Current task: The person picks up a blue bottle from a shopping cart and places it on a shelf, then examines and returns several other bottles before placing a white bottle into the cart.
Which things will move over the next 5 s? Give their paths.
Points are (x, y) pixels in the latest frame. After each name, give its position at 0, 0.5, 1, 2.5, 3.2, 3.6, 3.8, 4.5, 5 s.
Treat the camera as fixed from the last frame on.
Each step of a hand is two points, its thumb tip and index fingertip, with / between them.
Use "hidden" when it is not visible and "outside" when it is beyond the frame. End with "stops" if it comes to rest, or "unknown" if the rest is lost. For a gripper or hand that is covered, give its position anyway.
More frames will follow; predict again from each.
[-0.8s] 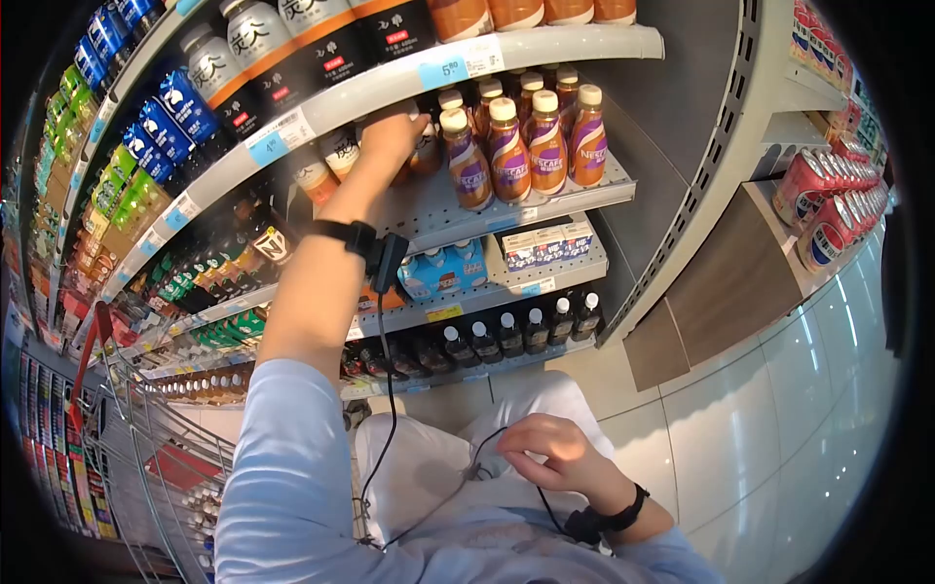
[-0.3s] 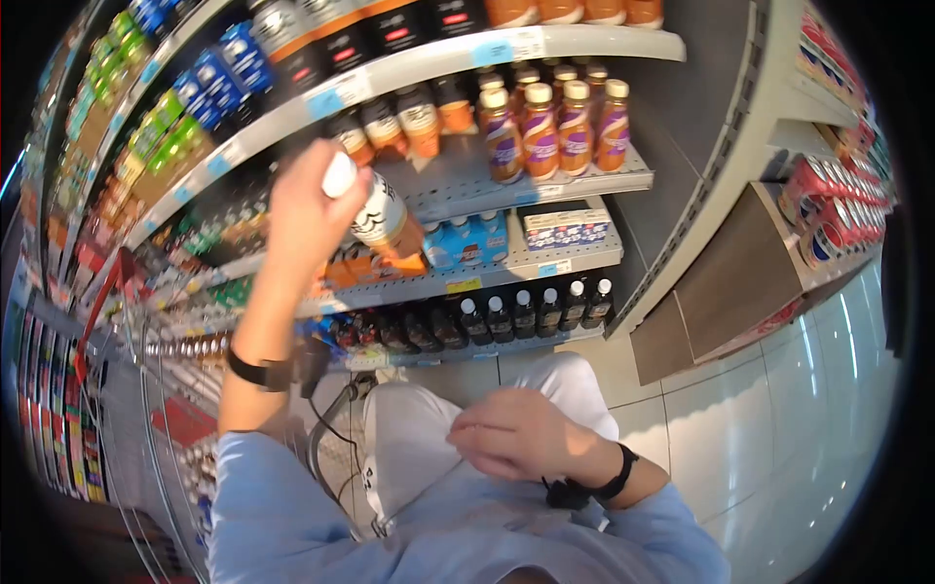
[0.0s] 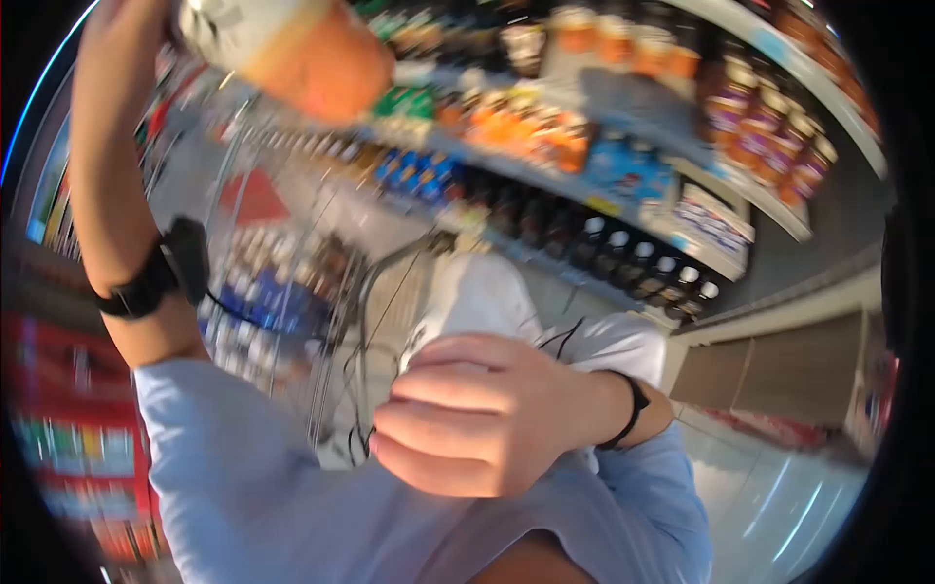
white and orange coffee bottle with white cap: (285, 44) (110, 346) (187, 384) hidden hidden hidden hidden (192, 374) (192, 374)
white and orange coffee bottle with white cap: (652, 41) (652, 41) (652, 41) (652, 41) (658, 51) (662, 62) (623, 72) (99, 328) (203, 387)
left hand: outside (97, 314)/(95, 313) (185, 373)/(174, 372) (478, 78)/(492, 46) (672, 36)/(652, 3) (673, 62)/(660, 35) (630, 67)/(609, 27) (72, 305)/(68, 311) (187, 382)/(179, 382)
right hand: (416, 448)/(399, 435) (297, 437)/(276, 438) (252, 433)/(230, 433) (483, 409)/(476, 395) (621, 346)/(630, 325) (610, 345)/(610, 323) (581, 367)/(581, 347) (339, 398)/(320, 391) (308, 375)/(302, 370)

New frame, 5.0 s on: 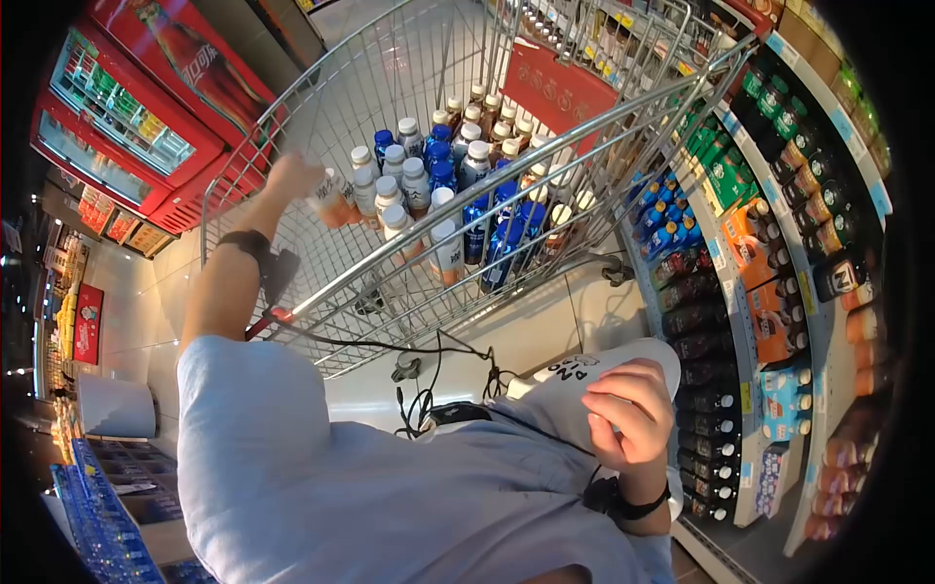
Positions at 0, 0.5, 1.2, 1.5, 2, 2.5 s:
white and orange coffee bottle with white cap: (330, 197) (347, 218) (346, 213) hidden hidden hidden
left hand: (318, 178)/(306, 168) (346, 216)/(339, 204) (370, 98)/(371, 80) (789, 109)/(804, 84) (856, 371)/(870, 345) unknown
right hand: (586, 408)/(589, 400) (593, 408)/(594, 394) (619, 442)/(625, 438) (655, 488)/(664, 487) (699, 523)/(711, 525) (731, 506)/(742, 503)

